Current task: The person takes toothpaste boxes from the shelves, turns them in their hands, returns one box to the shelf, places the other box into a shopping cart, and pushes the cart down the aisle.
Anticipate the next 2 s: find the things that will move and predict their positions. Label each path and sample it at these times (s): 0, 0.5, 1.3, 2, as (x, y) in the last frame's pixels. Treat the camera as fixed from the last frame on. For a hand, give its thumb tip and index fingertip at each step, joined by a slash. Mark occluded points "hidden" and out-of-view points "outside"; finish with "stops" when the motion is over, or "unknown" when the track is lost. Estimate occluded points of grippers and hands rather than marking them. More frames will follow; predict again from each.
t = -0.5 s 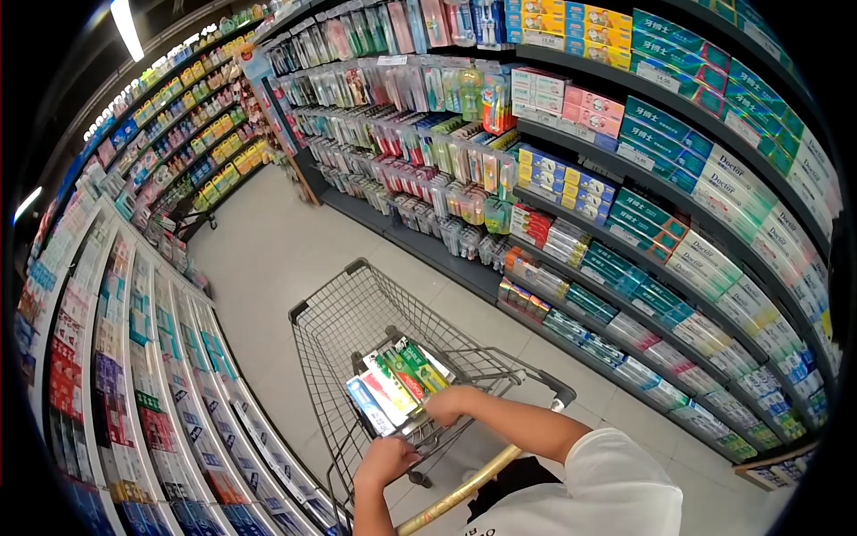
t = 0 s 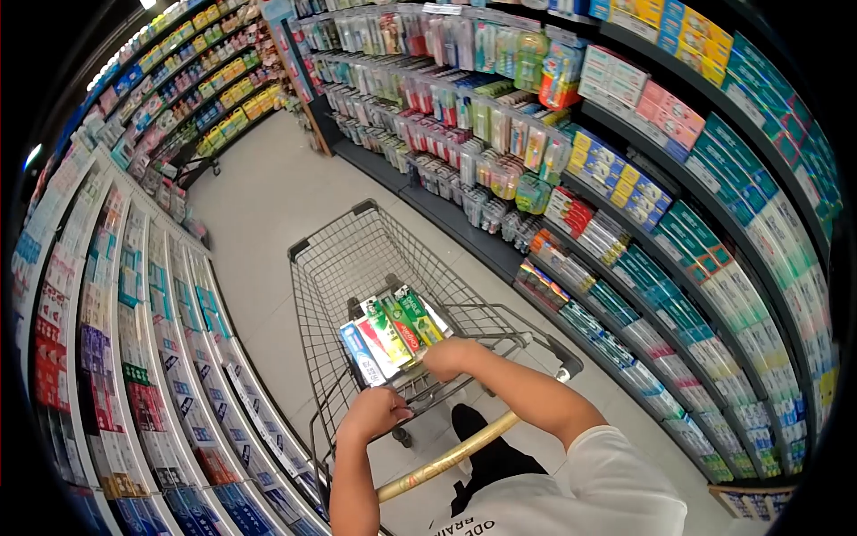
wire shopping cart: (382, 315) (370, 241) (335, 193) (324, 155)
left hand: (409, 415)/(402, 411) (387, 331)/(383, 329) (361, 243)/(355, 245) (341, 188)/(337, 191)
right hand: (444, 376)/(442, 371) (419, 302)/(421, 295) (391, 218)/(393, 215) (370, 168)/(371, 167)

